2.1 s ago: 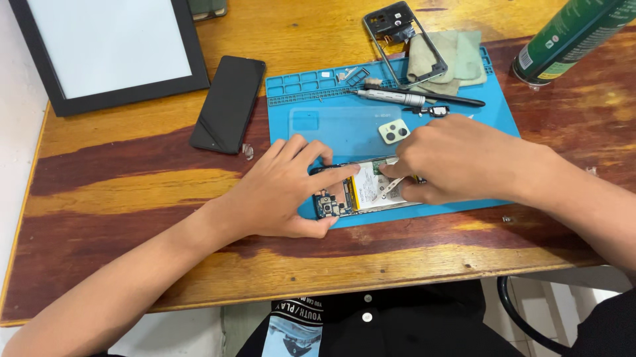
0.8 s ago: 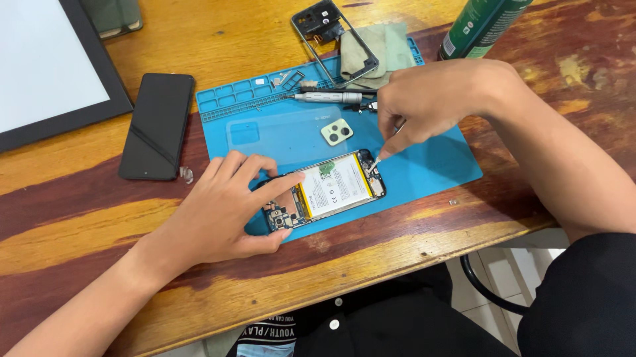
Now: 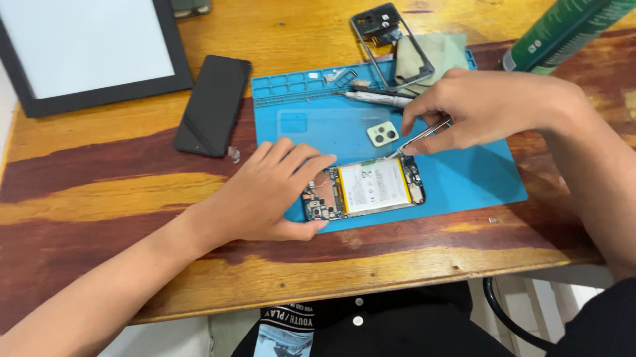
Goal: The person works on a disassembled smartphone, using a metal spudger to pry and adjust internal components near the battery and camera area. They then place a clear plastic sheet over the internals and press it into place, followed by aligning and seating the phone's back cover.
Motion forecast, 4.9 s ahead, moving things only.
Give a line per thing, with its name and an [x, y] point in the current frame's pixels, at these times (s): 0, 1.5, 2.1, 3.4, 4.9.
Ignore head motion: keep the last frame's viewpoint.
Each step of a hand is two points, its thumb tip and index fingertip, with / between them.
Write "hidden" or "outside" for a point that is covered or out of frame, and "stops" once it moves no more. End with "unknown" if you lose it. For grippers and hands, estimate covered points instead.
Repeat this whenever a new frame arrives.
opened smartphone body with white battery: [364, 188] [363, 194] [363, 194] [362, 193] [369, 166]
thin metal spudger tool: [421, 136] [420, 110] hidden [433, 123] [433, 123]
clear plastic back sheet: [333, 132] [373, 203] [367, 196] [361, 195] [363, 178]
left hand: [319, 228]/[330, 160] [319, 210]/[332, 202] [318, 218]/[330, 211] [288, 147]/[293, 106] [237, 139]/[179, 113]
right hand: [416, 155]/[413, 135] [424, 122]/[425, 97] [398, 211]/[387, 142] [384, 214]/[350, 155] [404, 201]/[367, 131]

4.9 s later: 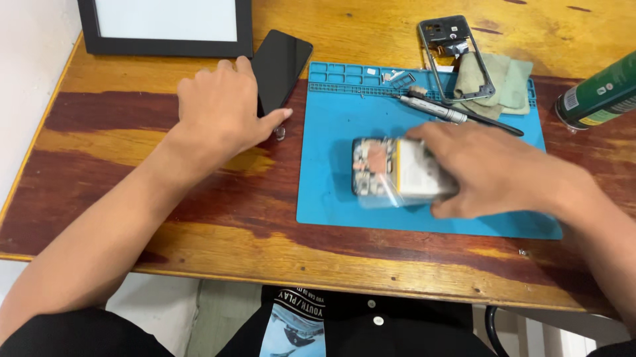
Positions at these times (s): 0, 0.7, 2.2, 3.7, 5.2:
opened smartphone body with white battery: [409, 169] [376, 166] [349, 159] [357, 143] [386, 143]
clear plastic back sheet: [407, 178] [394, 128] [515, 155] stops
phone back frame with black camera plate: [455, 60] [455, 60] [451, 64] [352, 132] [382, 141]
left hand: [285, 118]/[235, 83] [372, 167]/[371, 146] [344, 136]/[355, 129] [301, 98]/[357, 101] [345, 127]/[354, 106]
right hand: [441, 210]/[415, 134] [396, 187]/[375, 143] [460, 107]/[492, 89] [375, 196]/[388, 116] [393, 182]/[385, 114]

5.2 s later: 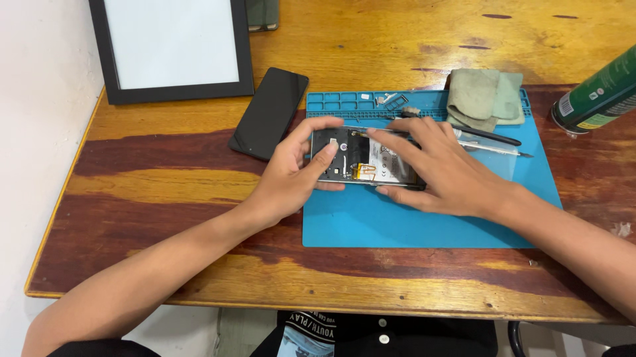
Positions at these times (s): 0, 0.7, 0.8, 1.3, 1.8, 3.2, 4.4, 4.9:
left hand: [334, 147]/[343, 126] [336, 147]/[338, 123] [343, 156]/[338, 122] [356, 196]/[348, 120] [353, 189]/[345, 117] stops
right hand: [386, 196]/[371, 132] [373, 194]/[363, 174] [373, 190]/[364, 175] [382, 203]/[374, 150] [390, 191]/[362, 172] [388, 190]/[367, 173] [383, 193]/[365, 171] [377, 194]/[363, 170]

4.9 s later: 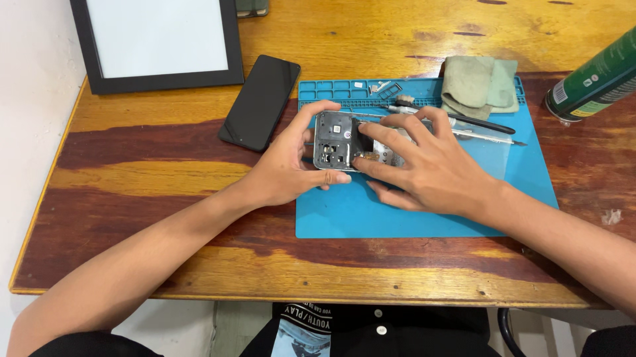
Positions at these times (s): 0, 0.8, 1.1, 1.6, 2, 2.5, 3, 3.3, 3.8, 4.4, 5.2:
opened smartphone body with white battery: [376, 144] [373, 144] [372, 142] [370, 133] [369, 122] [369, 116] [368, 109] [367, 114] [377, 109] [372, 102] [372, 101]
phone back frame with black camera plate: [373, 143] [370, 143] [369, 141] [368, 131] [367, 112] [369, 114] [368, 108] [367, 114] [377, 109] [372, 102] [372, 101]
left hand: [347, 179]/[341, 108] [342, 179]/[340, 107] [342, 176]/[339, 108] [331, 142]/[331, 98] [324, 130]/[321, 91] [323, 127]/[318, 85] [315, 111]/[318, 81] [309, 109]/[317, 96] [337, 163]/[320, 75] [326, 138]/[303, 63] [317, 125]/[329, 95]
right hand: [373, 186]/[359, 162] [378, 180]/[357, 162] [378, 180]/[372, 112] [390, 179]/[391, 92] [416, 104]/[412, 79] [416, 117]/[410, 61] [422, 102]/[415, 59] [430, 94]/[413, 61] [441, 86]/[421, 64] [433, 89]/[417, 60] [435, 87]/[419, 67]

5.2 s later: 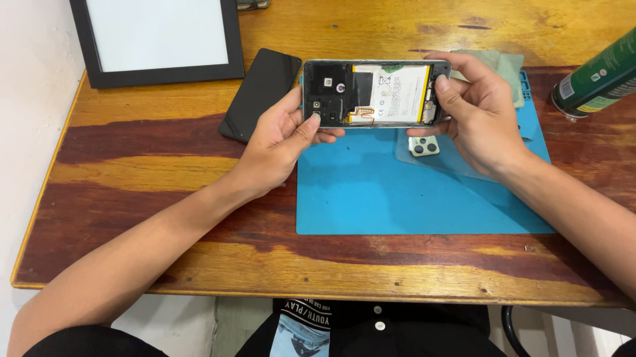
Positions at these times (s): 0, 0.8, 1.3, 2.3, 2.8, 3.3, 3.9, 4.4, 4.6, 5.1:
opened smartphone body with white battery: [376, 94] [361, 115] [356, 122] [364, 165] [361, 160] [359, 165] [364, 163] [361, 166] stops
clear plastic back sheet: [447, 159] [447, 159] [447, 159] [447, 159] [447, 159] [472, 163] [498, 167] [496, 223] stops
phone back frame with black camera plate: [376, 94] [361, 115] [356, 122] [364, 165] [361, 159] stops
left hand: [320, 119]/[332, 88] [298, 91]/[324, 104] [297, 95]/[325, 101] [332, 202]/[332, 143] [332, 198]/[332, 142] [333, 194]/[330, 145] [334, 185]/[330, 136] stops
right hand: [441, 80]/[424, 59] [421, 101]/[412, 86] [417, 99]/[400, 99] [410, 197]/[394, 137] [411, 198]/[391, 155] [402, 177]/[399, 153] [485, 165]/[493, 123] [474, 126]/[461, 121] [474, 135]/[460, 114] [471, 136]/[470, 124]

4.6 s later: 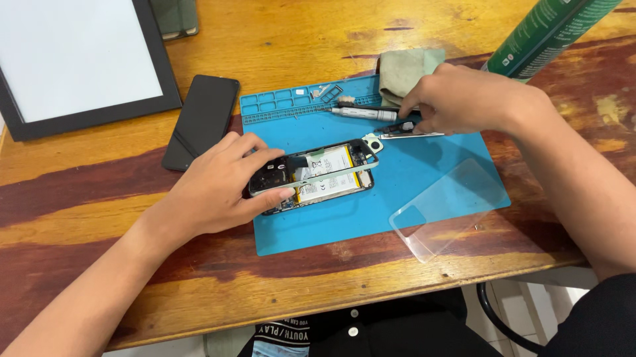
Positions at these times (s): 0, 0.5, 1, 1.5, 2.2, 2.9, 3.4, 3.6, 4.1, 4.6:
small black speaker module: [399, 128] [400, 130] [403, 128] [402, 130] [401, 129] [403, 129] [396, 136] [396, 136] [405, 131] [391, 164]
right hand: [418, 133]/[403, 114] [415, 134]/[413, 122] [414, 128]/[411, 119] [420, 130]/[417, 126] [423, 130]/[419, 125] [423, 135]/[423, 128] [431, 169]/[432, 161] [427, 164]/[431, 153] [419, 135]/[413, 126] [394, 164]/[368, 144]

